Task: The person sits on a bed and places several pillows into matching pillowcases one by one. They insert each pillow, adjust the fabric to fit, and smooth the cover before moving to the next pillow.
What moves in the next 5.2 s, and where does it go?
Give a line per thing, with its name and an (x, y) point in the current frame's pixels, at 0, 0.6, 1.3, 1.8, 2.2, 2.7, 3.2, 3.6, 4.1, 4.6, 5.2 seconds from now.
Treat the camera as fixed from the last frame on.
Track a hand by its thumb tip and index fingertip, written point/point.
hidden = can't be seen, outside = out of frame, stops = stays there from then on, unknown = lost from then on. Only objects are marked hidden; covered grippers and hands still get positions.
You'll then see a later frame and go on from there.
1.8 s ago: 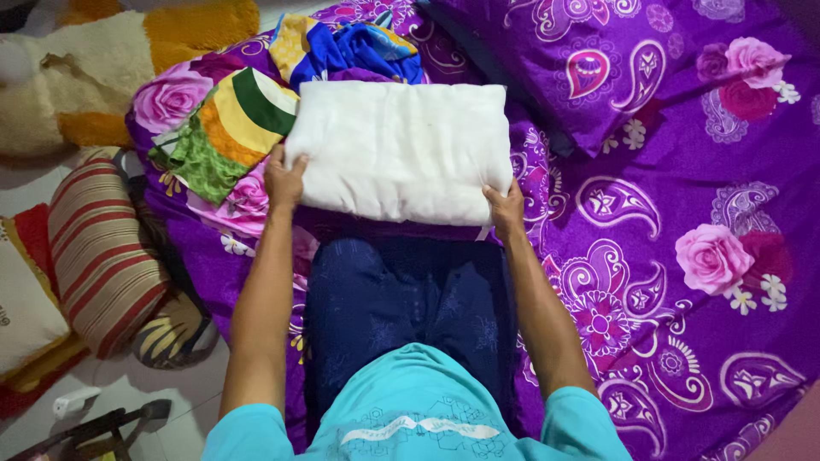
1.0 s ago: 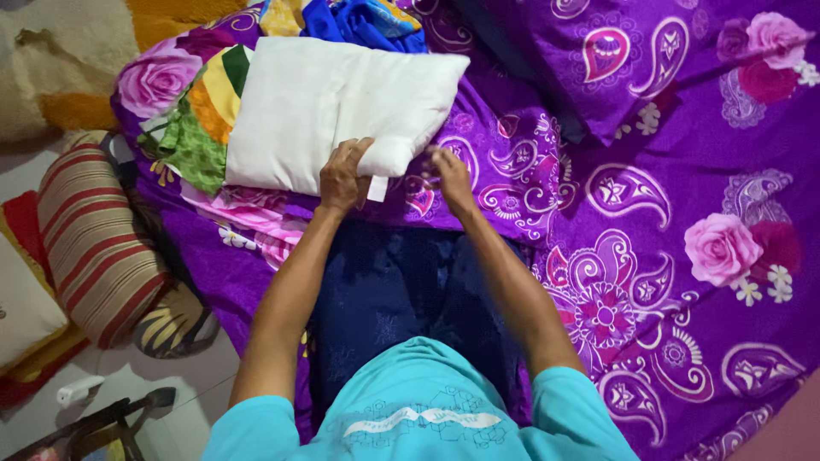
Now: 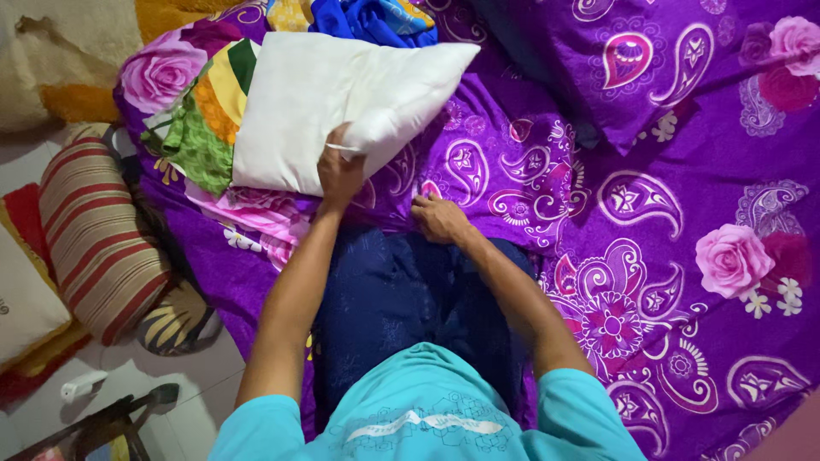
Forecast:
white pillow: (338, 109) (363, 123) (366, 125) (369, 124) (366, 124) (359, 131) (355, 130) (351, 132) (352, 128) (334, 128) (332, 126)
purple paisley pillowcase: (471, 160) (512, 174) (518, 179) (515, 178) (516, 170) (501, 184) (498, 188) (490, 192) (490, 185) (466, 165) (467, 169)
left hand: (372, 149)/(351, 121) (410, 191)/(430, 174) (416, 207)/(436, 195) (429, 212)/(430, 206) (430, 207)/(422, 208) (421, 211)/(418, 206) (419, 216)/(414, 214) (454, 132)/(453, 88) (442, 146)/(453, 131) (408, 147)/(417, 140) (388, 206)/(388, 206)
right hand: (421, 224)/(417, 217) (435, 220)/(435, 214) (440, 205)/(435, 196) (435, 207)/(437, 204) (463, 194)/(460, 188) (489, 140)/(487, 133) (490, 145)/(490, 146) (481, 135)/(490, 132) (483, 96)/(482, 102) (442, 134)/(444, 121) (481, 232)/(484, 225)

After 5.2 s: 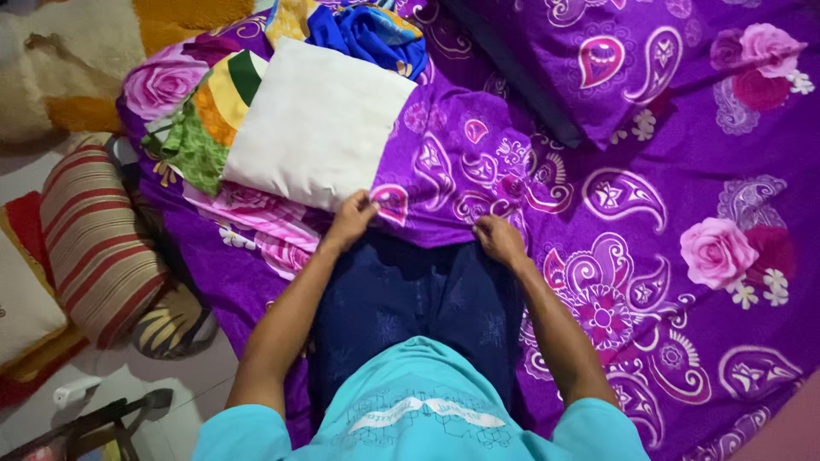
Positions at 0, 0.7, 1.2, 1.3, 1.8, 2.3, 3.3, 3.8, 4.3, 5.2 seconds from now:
white pillow: (323, 127) (327, 126) (318, 121) (321, 123) (320, 122) (322, 120) (358, 178) (352, 204) (348, 196) (386, 246)
purple paisley pillowcase: (455, 166) (450, 165) (443, 166) (445, 166) (445, 166) (438, 165) (471, 189) (461, 203) (453, 197) (495, 202)
left hand: (379, 204)/(379, 204) (378, 205)/(364, 198) (368, 193)/(367, 183) (366, 190)/(364, 182) (354, 181)/(353, 184) (328, 189)/(333, 189) (374, 177)/(372, 175) (392, 133)/(369, 110) (408, 160)/(406, 146) (454, 223)/(452, 209)
right hand: (470, 228)/(474, 222) (437, 228)/(433, 216) (405, 263)/(411, 254) (391, 252)/(398, 232) (410, 203)/(400, 187) (409, 242)/(408, 208) (439, 177)/(441, 167) (436, 139)/(442, 131) (429, 122)/(431, 122) (399, 158)/(402, 152)

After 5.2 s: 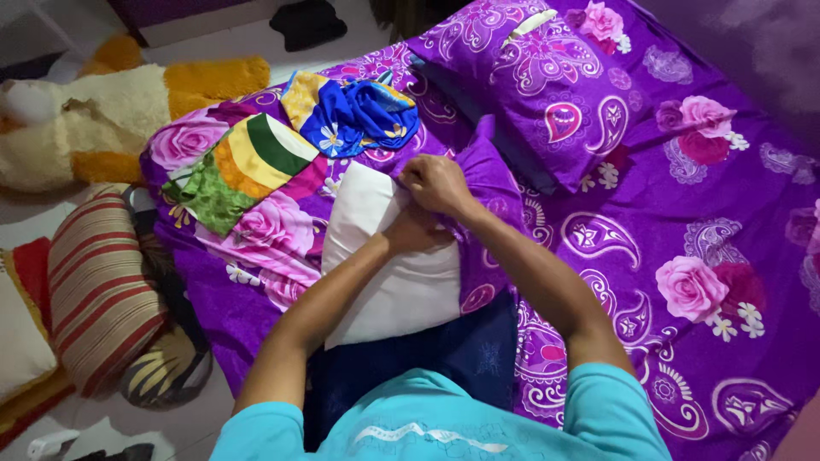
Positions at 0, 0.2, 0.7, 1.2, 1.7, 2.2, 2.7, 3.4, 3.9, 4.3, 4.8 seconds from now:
white pillow: (388, 259) (390, 258) (392, 264) (388, 253) (376, 219) (387, 206) (386, 220) (389, 212) (384, 230) (380, 222) (376, 230)
purple paisley pillowcase: (484, 215) (490, 220) (491, 216) (471, 211) (471, 202) (481, 199) (486, 201) (484, 204) (480, 215) (477, 217) (491, 226)
left hand: (449, 239)/(447, 227) (445, 241)/(431, 231) (467, 232)/(473, 202) (415, 280)/(422, 243) (418, 233)/(429, 217) (423, 195)/(434, 179) (429, 237)/(447, 212) (453, 210)/(455, 207) (426, 267)/(444, 240) (443, 233)/(446, 238) (420, 252)/(416, 253)
right hand: (404, 176)/(405, 173) (423, 177)/(427, 175) (435, 182)/(434, 182) (460, 245)/(466, 235) (467, 276)/(457, 263) (467, 243)/(462, 232) (457, 246)/(448, 238) (443, 252)/(437, 242) (442, 249)/(437, 238) (520, 240)/(515, 241) (589, 238)/(584, 242)

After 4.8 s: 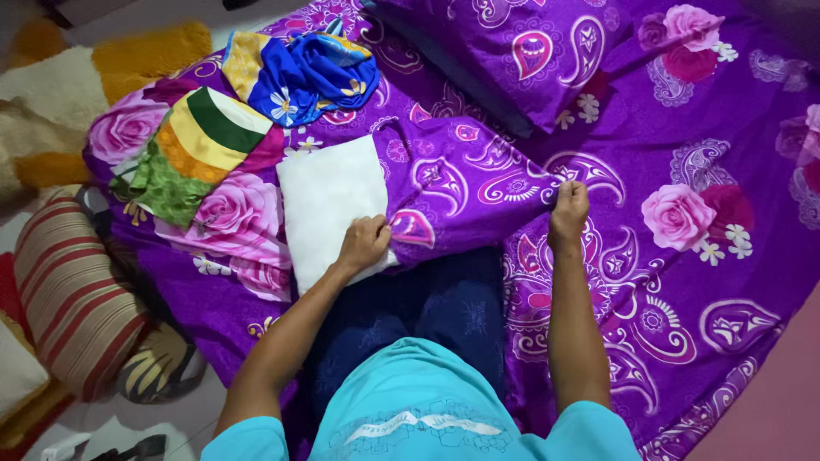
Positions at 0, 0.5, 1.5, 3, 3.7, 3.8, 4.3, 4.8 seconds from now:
white pillow: (336, 211) (330, 208) (332, 208) (346, 175) (341, 205) (343, 213) (341, 229) (343, 202)
purple paisley pillowcase: (459, 187) (448, 193) (450, 197) (447, 194) (445, 196) (445, 201) (446, 212) (455, 191)
left hand: (387, 227)/(384, 228) (370, 239)/(363, 242) (385, 283)/(381, 234) (386, 198)/(385, 191) (350, 149)/(337, 128) (359, 153)/(341, 137) (365, 178)/(361, 161) (386, 157)/(389, 130)
right hand: (563, 183)/(559, 188) (531, 226)/(530, 229) (525, 230)/(543, 217) (390, 232)/(389, 230) (393, 152)/(397, 142) (386, 154)/(388, 145) (394, 149)/(400, 146) (386, 107)/(389, 103)

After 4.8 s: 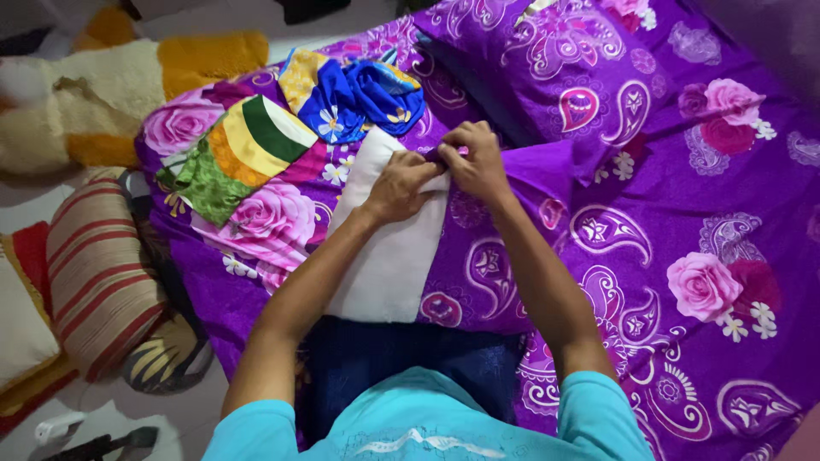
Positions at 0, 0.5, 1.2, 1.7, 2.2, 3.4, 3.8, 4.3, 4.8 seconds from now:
white pillow: (387, 230) (398, 219) (400, 212) (422, 240) (435, 238) (449, 247) (453, 233) (439, 228) (406, 251)
purple paisley pillowcase: (497, 237) (513, 214) (529, 214) (532, 192) (524, 184) (533, 187) (535, 177) (519, 181) (490, 182)
left hand: (436, 194)/(443, 170) (445, 219)/(458, 186) (356, 156)/(378, 161) (437, 195)/(435, 170) (428, 159)/(432, 155) (433, 169)/(425, 160) (428, 162)/(424, 157) (406, 170)/(401, 167) (409, 194)/(406, 184)
right hand: (444, 149)/(447, 145) (485, 188)/(480, 159) (467, 211)/(476, 165) (446, 234)/(455, 198) (437, 251)/(453, 208) (485, 223)/(486, 203) (492, 204)/(481, 178) (451, 203)/(438, 181) (406, 221)/(403, 206)

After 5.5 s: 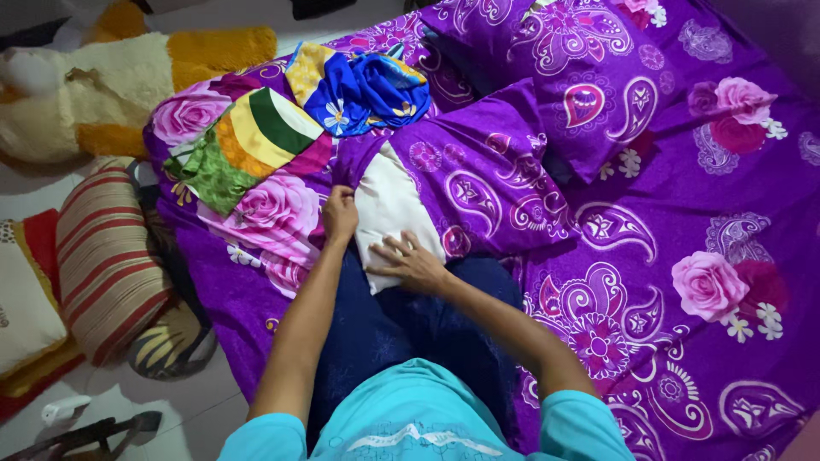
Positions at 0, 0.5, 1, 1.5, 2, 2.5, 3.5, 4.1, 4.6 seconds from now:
white pillow: (395, 218) (419, 166) (440, 166) (410, 156) (391, 174) (375, 190) hidden hidden (420, 196)
purple paisley pillowcase: (468, 179) (473, 182) (470, 196) (443, 187) (428, 198) (410, 204) (406, 205) (438, 183) (441, 192)
left hand: (350, 193)/(349, 187) (378, 210)/(384, 191) (412, 213)/(419, 197) (407, 175)/(407, 166) (409, 194)/(407, 186) (373, 203)/(351, 169) (345, 233)/(340, 229) (352, 169)/(324, 127) (400, 212)/(394, 182)
right hand: (398, 281)/(369, 269) (451, 172)/(445, 148) (483, 161)/(477, 131) (423, 204)/(437, 155) (393, 242)/(386, 215) (419, 221)/(429, 204) (502, 215)/(516, 219) (523, 218)/(559, 200) (444, 214)/(457, 189)

